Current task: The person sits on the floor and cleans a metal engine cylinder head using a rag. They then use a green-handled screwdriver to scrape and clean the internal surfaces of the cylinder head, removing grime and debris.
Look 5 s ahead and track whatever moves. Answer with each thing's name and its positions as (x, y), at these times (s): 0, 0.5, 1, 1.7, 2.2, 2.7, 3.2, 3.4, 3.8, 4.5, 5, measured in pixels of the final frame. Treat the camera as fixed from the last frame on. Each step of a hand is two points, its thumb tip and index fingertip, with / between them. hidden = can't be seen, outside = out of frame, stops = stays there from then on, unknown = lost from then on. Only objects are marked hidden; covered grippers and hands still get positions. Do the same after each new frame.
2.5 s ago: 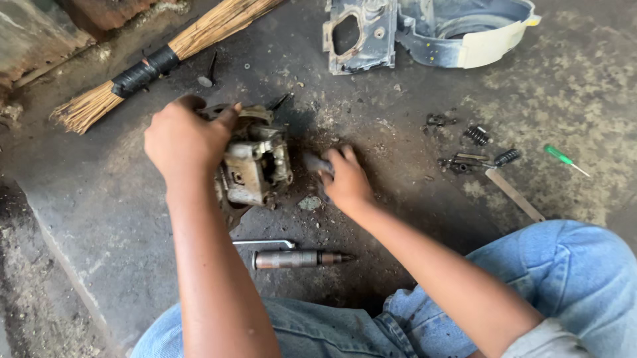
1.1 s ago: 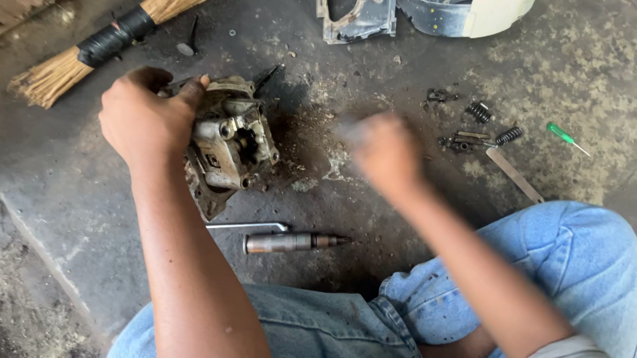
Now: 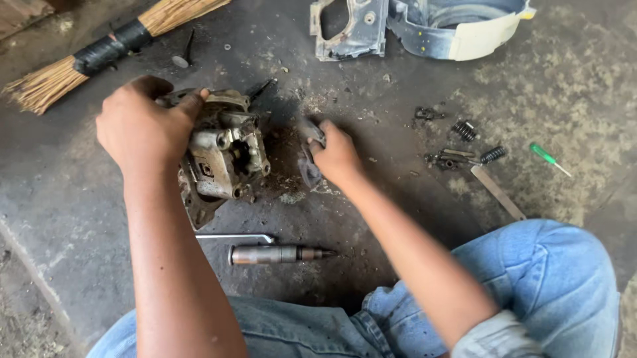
metal engine cylinder head: (219, 151) (220, 153) (215, 149) (220, 145) (219, 150) (230, 170) (205, 152) (165, 135) (266, 121) (363, 167) (355, 160)
gray rag: (312, 154) (347, 152) (365, 161) (313, 171) (269, 201) (283, 192) (396, 155) (388, 155) (407, 143) (404, 155) (421, 158)
left hand: (205, 95)/(166, 87) (202, 98)/(167, 92) (197, 95)/(160, 89) (202, 94)/(161, 89) (201, 98)/(159, 91) (227, 133)/(179, 121) (195, 133)/(147, 134) (160, 112)/(93, 104) (254, 113)/(221, 100) (365, 154)/(344, 120) (370, 105)/(358, 104)
right hand: (321, 144)/(328, 131) (354, 167)/(358, 154) (362, 177)/(377, 164) (305, 189)/(320, 171) (295, 215)/(276, 206) (291, 207)/(283, 193) (395, 158)/(397, 143) (386, 158)/(387, 142) (400, 138)/(407, 129) (398, 164)/(417, 124) (400, 177)/(376, 145)

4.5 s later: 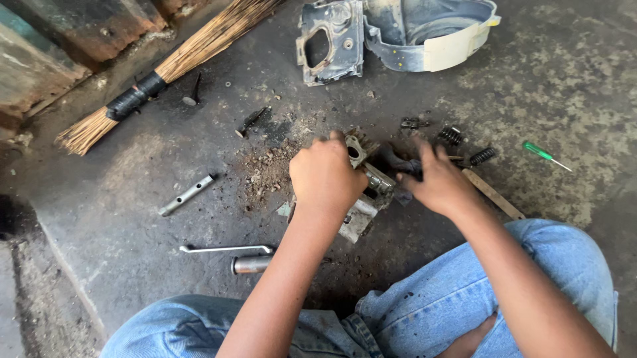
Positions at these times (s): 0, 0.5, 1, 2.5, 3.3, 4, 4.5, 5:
metal engine cylinder head: (353, 186) (343, 180) (346, 181) (345, 199) (331, 202) (354, 193) (330, 185) (327, 173)
gray rag: (401, 171) (406, 177) (406, 177) (406, 177) (406, 177) (406, 177) (406, 177) (388, 173)
left hand: (355, 173)/(332, 143) (345, 129)/(339, 128) (333, 118)/(337, 132) (337, 164)/(336, 148) (299, 194)/(310, 201) (308, 164)/(293, 187) (283, 143)/(283, 174) (249, 133)/(266, 152)
right hand: (401, 179)/(422, 137) (395, 194)/(367, 163) (388, 192)/(378, 162) (359, 163)/(357, 141) (356, 158)/(362, 132) (408, 146)/(375, 151) (367, 167)/(366, 144) (386, 187)/(392, 147)

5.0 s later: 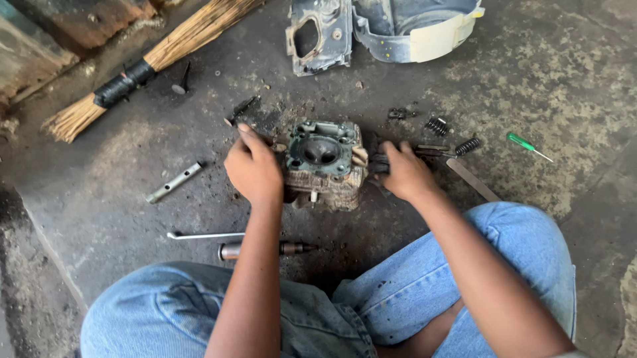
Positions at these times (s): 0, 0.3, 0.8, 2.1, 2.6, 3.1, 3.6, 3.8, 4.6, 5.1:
metal engine cylinder head: (320, 164) (323, 171) (320, 176) (325, 182) (328, 181) (330, 180) (329, 180) (332, 179) (311, 169) (312, 171)
gray rag: (379, 164) (387, 170) (374, 180) stops
green-handled screwdriver: (529, 147) (529, 147) (529, 147) (509, 122) (388, 190) (380, 192) (384, 194) (381, 196) (365, 179) (358, 175)
left hand: (245, 125)/(262, 144) (273, 157)/(258, 157) (280, 144)/(270, 161) (290, 147)/(282, 151) (294, 147)/(283, 150) (296, 146)/(287, 150) (295, 146)/(285, 149) (297, 145)/(285, 152) (275, 130)/(263, 135) (272, 141)/(260, 149)
right hand: (379, 179)/(385, 141) (387, 181)/(385, 164) (478, 173)/(482, 157) (496, 129)/(512, 117) (406, 194)/(389, 185) (376, 196)/(384, 190) (378, 195)/(388, 189) (376, 198)/(386, 192) (363, 178)/(378, 177) (358, 172)/(366, 168)

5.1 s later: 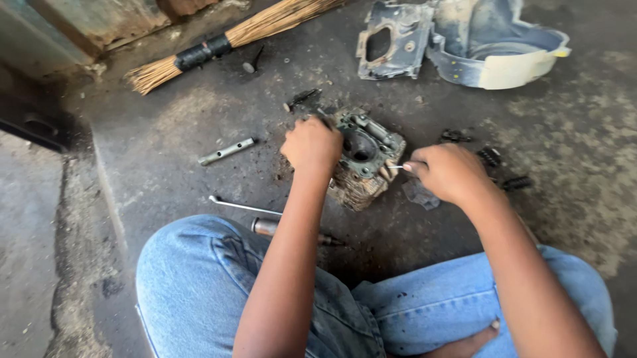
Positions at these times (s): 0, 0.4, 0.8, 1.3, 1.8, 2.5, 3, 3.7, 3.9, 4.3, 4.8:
green-handled screwdriver: (410, 167) (409, 172) (408, 172) (405, 181) (416, 185) (407, 193) (398, 197) (386, 217) (396, 205) (408, 196) (412, 187)
left hand: (331, 122)/(316, 128) (345, 122)/(316, 134) (345, 121)/(315, 131) (346, 120)/(313, 133) (347, 122)/(315, 135) (344, 121)/(312, 134) (346, 123)/(316, 138) (345, 123)/(312, 135) (345, 121)/(313, 135) (338, 113)/(318, 122) (340, 123)/(330, 114)
right hand: (407, 167)/(414, 166) (399, 173)/(411, 172) (400, 173)/(411, 174) (395, 181)/(406, 190) (410, 186)/(415, 193) (399, 188)/(410, 195) (392, 194)/(400, 205) (380, 218)/(388, 220) (386, 205)/(399, 208) (399, 196)/(407, 197) (403, 189)/(413, 188)

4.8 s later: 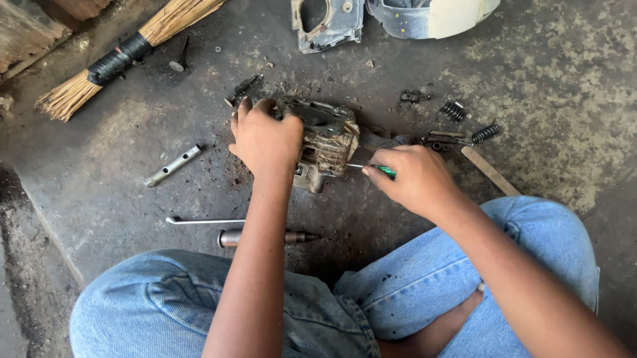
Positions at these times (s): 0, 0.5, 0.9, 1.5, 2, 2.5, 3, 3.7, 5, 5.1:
green-handled screwdriver: (377, 169) (369, 173) (355, 171) (356, 179) (351, 176) (365, 173) (364, 178) (375, 174) stops
right hand: (368, 174)/(379, 170) (362, 176)/(364, 171) (354, 175)/(350, 177) (360, 184)/(370, 183) (349, 180)/(354, 179) (362, 179)/(368, 178) (361, 182)/(367, 179) (366, 176)/(371, 172) (363, 173)/(369, 171) (363, 178)/(369, 178)

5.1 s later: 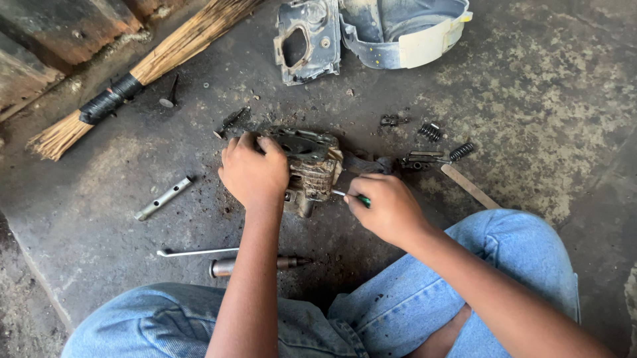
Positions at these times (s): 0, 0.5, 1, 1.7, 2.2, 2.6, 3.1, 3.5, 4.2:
green-handled screwdriver: (356, 198) (350, 199) (343, 199) (350, 188) (344, 213) (341, 207) (345, 201) stops
right hand: (349, 200)/(355, 200) (343, 204)/(351, 210) (335, 206)/(341, 209) (338, 193)/(345, 194) (333, 216)/(339, 212) (335, 208)/(344, 207) stops

